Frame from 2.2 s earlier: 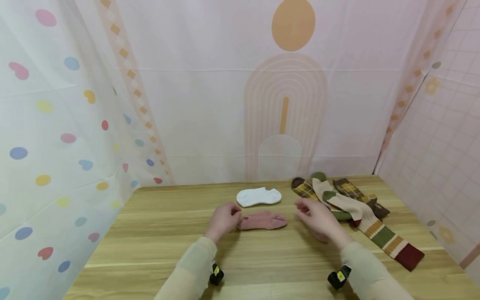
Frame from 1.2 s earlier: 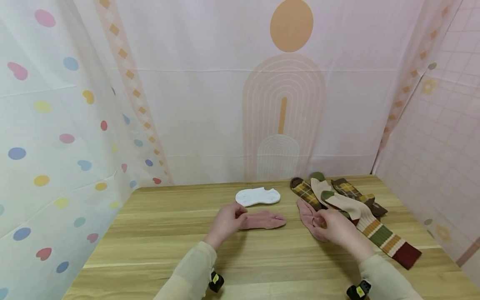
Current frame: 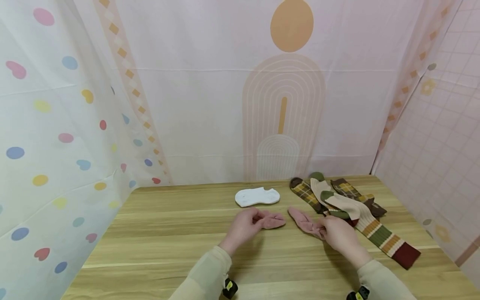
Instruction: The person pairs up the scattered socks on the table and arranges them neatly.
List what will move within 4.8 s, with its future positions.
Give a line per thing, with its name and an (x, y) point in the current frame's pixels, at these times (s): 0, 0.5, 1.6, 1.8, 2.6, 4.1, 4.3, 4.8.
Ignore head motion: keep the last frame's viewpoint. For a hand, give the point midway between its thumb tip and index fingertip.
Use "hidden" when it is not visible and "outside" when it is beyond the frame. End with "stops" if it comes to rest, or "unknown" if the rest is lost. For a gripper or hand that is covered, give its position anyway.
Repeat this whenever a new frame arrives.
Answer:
pink ankle sock: (307, 223) (307, 226) (307, 231) (307, 230) (308, 226) (292, 214) (289, 213) (275, 208)
left hand: (254, 217) (266, 220) (281, 223) (281, 225) (281, 221) (260, 208) (257, 207) (244, 202)
right hand: (306, 229) (310, 228) (312, 231) (312, 231) (315, 224) (305, 210) (301, 207) (287, 203)

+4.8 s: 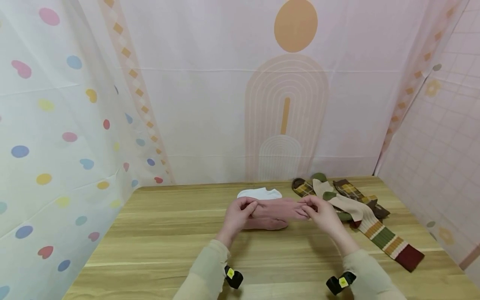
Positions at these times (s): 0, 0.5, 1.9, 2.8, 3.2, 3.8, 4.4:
pink ankle sock: (278, 209) (269, 210) (262, 219) (263, 221) (264, 221) (264, 223) (262, 210)
left hand: (247, 202) (239, 204) (228, 212) (239, 224) (241, 227) (241, 229) (242, 216)
right hand: (290, 204) (280, 203) (270, 209) (263, 221) (262, 225) (265, 230) (262, 217)

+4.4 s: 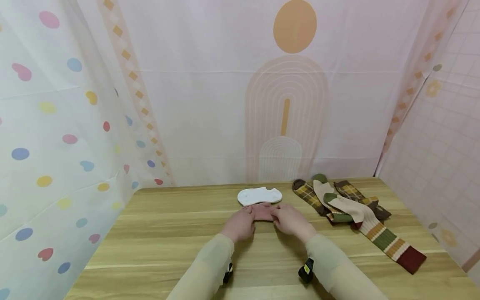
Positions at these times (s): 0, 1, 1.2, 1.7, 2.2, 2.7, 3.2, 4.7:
pink ankle sock: (263, 212) (262, 202) stops
pink ankle sock: (263, 218) (262, 208) (262, 209) (263, 208) hidden hidden hidden hidden
left hand: (243, 217) (243, 207) (243, 208) (243, 207) (243, 205) (239, 202) (241, 202) (268, 212)
right hand: (262, 219) (259, 204) (259, 204) (260, 205) (263, 200) (268, 200) (279, 203) (326, 204)

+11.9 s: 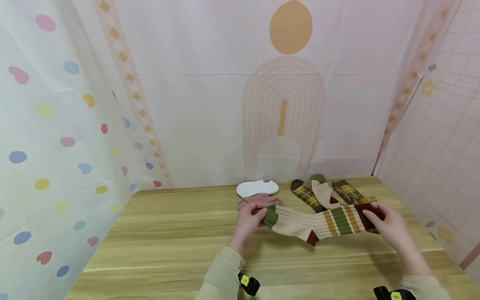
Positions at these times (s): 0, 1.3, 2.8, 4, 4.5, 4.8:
beige striped crew sock: (317, 226) (280, 228) (268, 225) stops
left hand: (257, 207) (225, 210) (214, 211) (211, 207) (216, 208) (223, 210)
right hand: (352, 208) (309, 205) (294, 204) (307, 197) (314, 199) (312, 203)

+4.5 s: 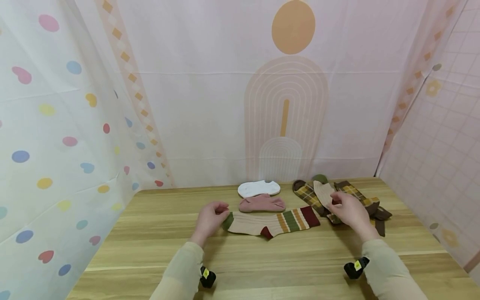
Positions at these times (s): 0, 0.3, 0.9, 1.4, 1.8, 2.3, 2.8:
beige striped crew sock: (326, 197) (326, 197) (327, 199) (335, 196) stops
left hand: (218, 208) (224, 211) (239, 216) (246, 218) (249, 219) (257, 220) (261, 219)
right hand: (316, 200) (314, 204) (317, 208) (325, 198) (331, 190) (332, 184) (329, 185)

